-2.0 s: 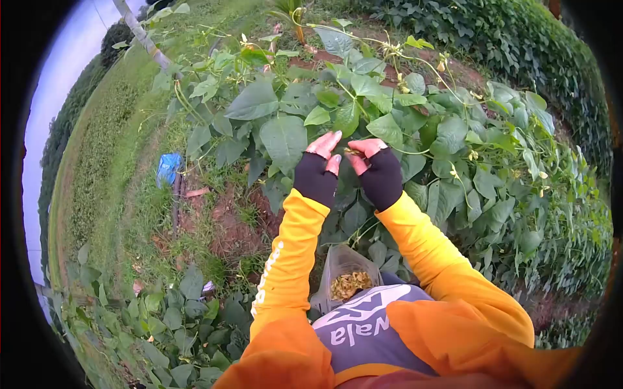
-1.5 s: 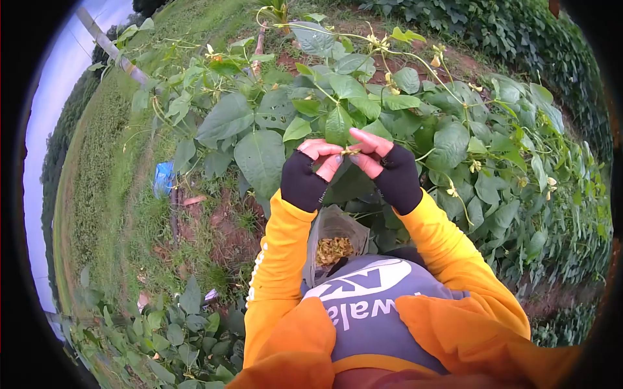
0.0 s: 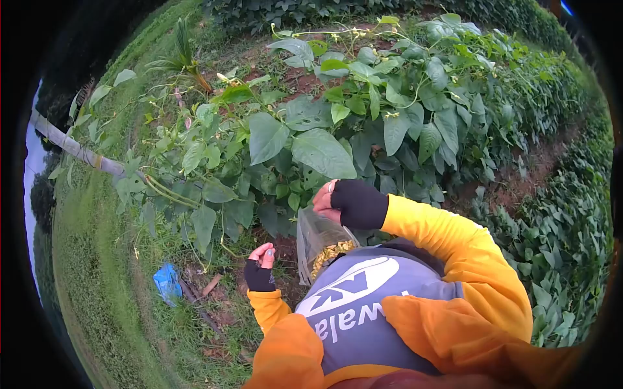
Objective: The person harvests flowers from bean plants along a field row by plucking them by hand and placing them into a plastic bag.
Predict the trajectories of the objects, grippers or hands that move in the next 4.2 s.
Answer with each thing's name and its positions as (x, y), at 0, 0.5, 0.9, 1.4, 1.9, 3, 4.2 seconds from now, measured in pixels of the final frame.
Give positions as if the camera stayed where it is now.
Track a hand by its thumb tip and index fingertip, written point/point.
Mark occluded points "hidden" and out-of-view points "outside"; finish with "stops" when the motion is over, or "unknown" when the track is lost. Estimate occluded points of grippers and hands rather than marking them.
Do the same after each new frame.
left hand: (270, 251)/(268, 245) (267, 262)/(264, 256) (269, 277)/(268, 271) (277, 261)/(275, 255) (264, 287)/(263, 281) (242, 308)/(241, 302) (236, 322)/(235, 318)
right hand: (327, 214)/(322, 210) (390, 16)/(382, 13) (386, 23)/(381, 17) (296, 36)/(284, 44) (244, 70)/(230, 87) (237, 142)/(234, 142) (266, 71)/(263, 73)

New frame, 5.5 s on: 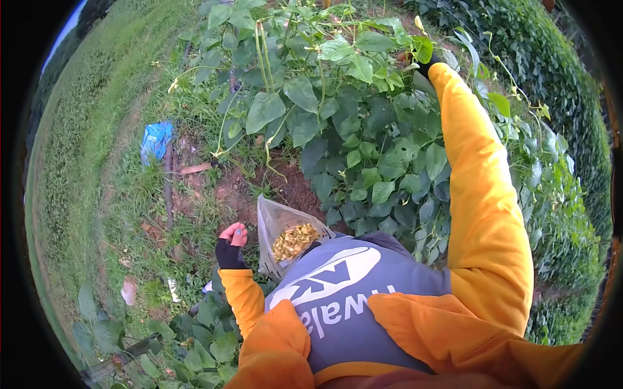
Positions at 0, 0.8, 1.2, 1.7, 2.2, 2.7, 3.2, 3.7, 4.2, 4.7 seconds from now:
yellow bean flower: hidden hidden hidden hidden hidden hidden hidden hidden (114, 55) (157, 58)
left hand: (237, 229)/(236, 223) (214, 213)/(214, 207) (194, 161)/(183, 153) (176, 97)/(168, 86) (174, 98)/(173, 94) (173, 99)/(172, 95) (170, 99)/(172, 98) (168, 97)/(170, 97) (160, 135)/(162, 132) (143, 166)/(146, 158)
right hand: (413, 55)/(412, 54) (284, 225)/(275, 214) (240, 214)/(228, 195) (186, 95)/(175, 78) (186, 91)/(177, 84) (183, 92)/(177, 87) (179, 91)/(170, 88) (176, 87)/(167, 84) (137, 72)/(118, 66) (158, 64)/(168, 51)

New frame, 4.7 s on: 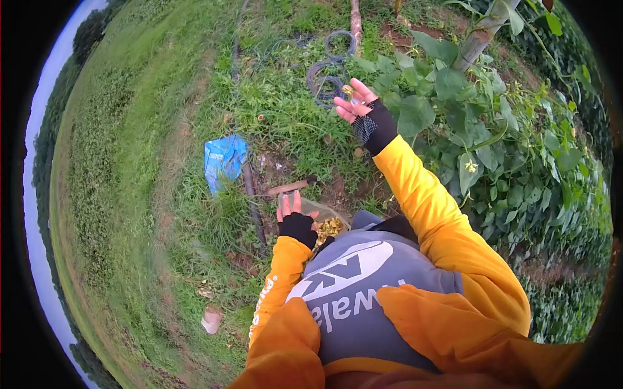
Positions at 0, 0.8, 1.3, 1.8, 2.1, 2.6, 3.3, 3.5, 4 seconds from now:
clear plastic bag of flowers: (325, 224) (325, 224) (325, 224) (325, 224) (325, 224) (325, 224) (269, 172) (250, 192) (177, 259)
yellow bean flower: (348, 90) (364, 92) hidden hidden hidden hidden hidden hidden hidden
left hand: (314, 228)/(314, 216) (311, 139)/(310, 134) (389, 48)/(395, 39) (399, 38)/(398, 37) (401, 31)/(401, 27) (340, 58)/(340, 54) (272, 186)/(272, 179) (266, 208)/(263, 205) (179, 274)/(184, 268)
right hand: (354, 101)/(354, 80) (367, 95)/(364, 81) (381, 111)/(380, 83) (395, 123)/(387, 84) (389, 132)/(386, 92) (383, 112)/(375, 81) (286, 174)/(268, 169) (260, 176)/(250, 169) (131, 211)/(126, 234)

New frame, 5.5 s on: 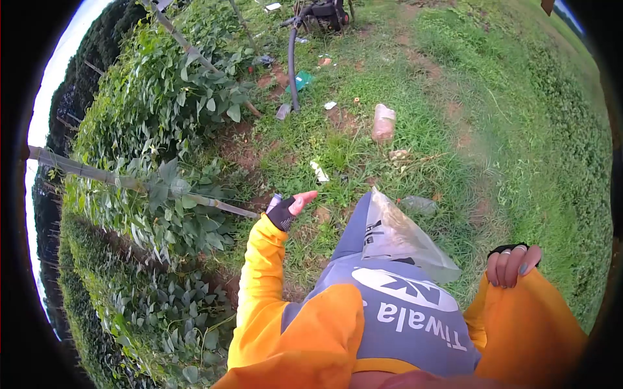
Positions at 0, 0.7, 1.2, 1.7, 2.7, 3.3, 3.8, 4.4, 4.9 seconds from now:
left hand: (302, 198)/(313, 194) (421, 70)/(428, 83) outside outside outside outside outside outside outside
right hand: (529, 274)/(523, 272) (429, 93)/(419, 100) (300, 47)/(299, 56) (270, 35)/(269, 45) (253, 28)/(244, 32) (279, 31)/(275, 36) outside outside outside

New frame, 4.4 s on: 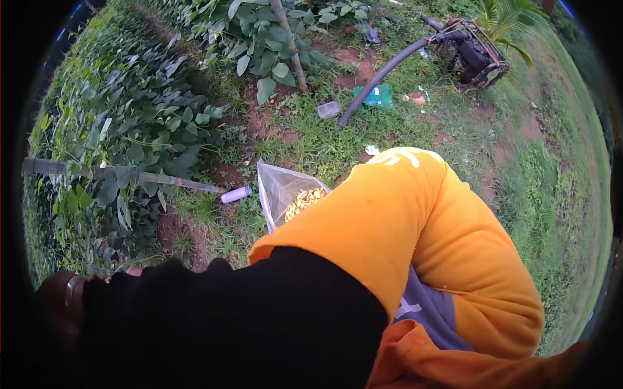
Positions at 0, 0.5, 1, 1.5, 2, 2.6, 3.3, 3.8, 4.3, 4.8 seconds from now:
yellow bean flower: hidden hidden hidden hidden hidden (182, 33) (221, 36) (221, 27) hidden hidden
right hand: outside/(185, 377) (501, 347)/(459, 316) (458, 382)/(464, 374) (388, 300)/(412, 284) (284, 241)/(187, 200) (217, 45)/(219, 43) (228, 35)/(230, 33) (229, 30)/(232, 28) (213, 60)/(210, 61) (220, 31)/(212, 26)

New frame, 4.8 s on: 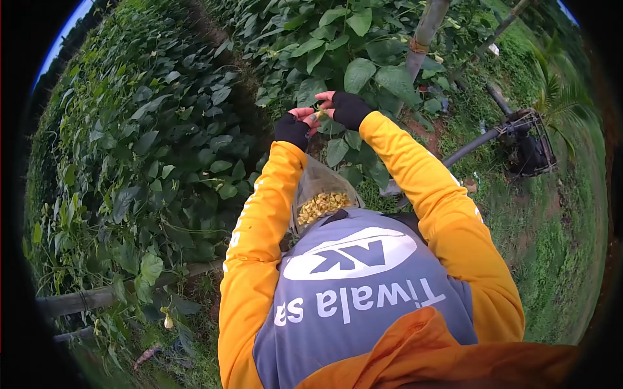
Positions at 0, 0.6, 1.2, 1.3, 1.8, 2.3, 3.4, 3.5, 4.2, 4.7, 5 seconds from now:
left hand: (313, 115)/(310, 110) (323, 160)/(320, 154) (317, 121)/(314, 117) (322, 145)/(321, 141) (311, 169)/(313, 164) (252, 131)/(251, 127) (211, 23)/(211, 19) (231, 8)/(233, 4) outside outside outside
right hand: (330, 114)/(317, 98) (331, 108)/(321, 95) (330, 107)/(323, 93) (333, 109)/(323, 93) (370, 89)/(367, 77) (323, 67)/(322, 61) (264, 37)/(264, 31) (271, 21)/(271, 15) outside outside outside

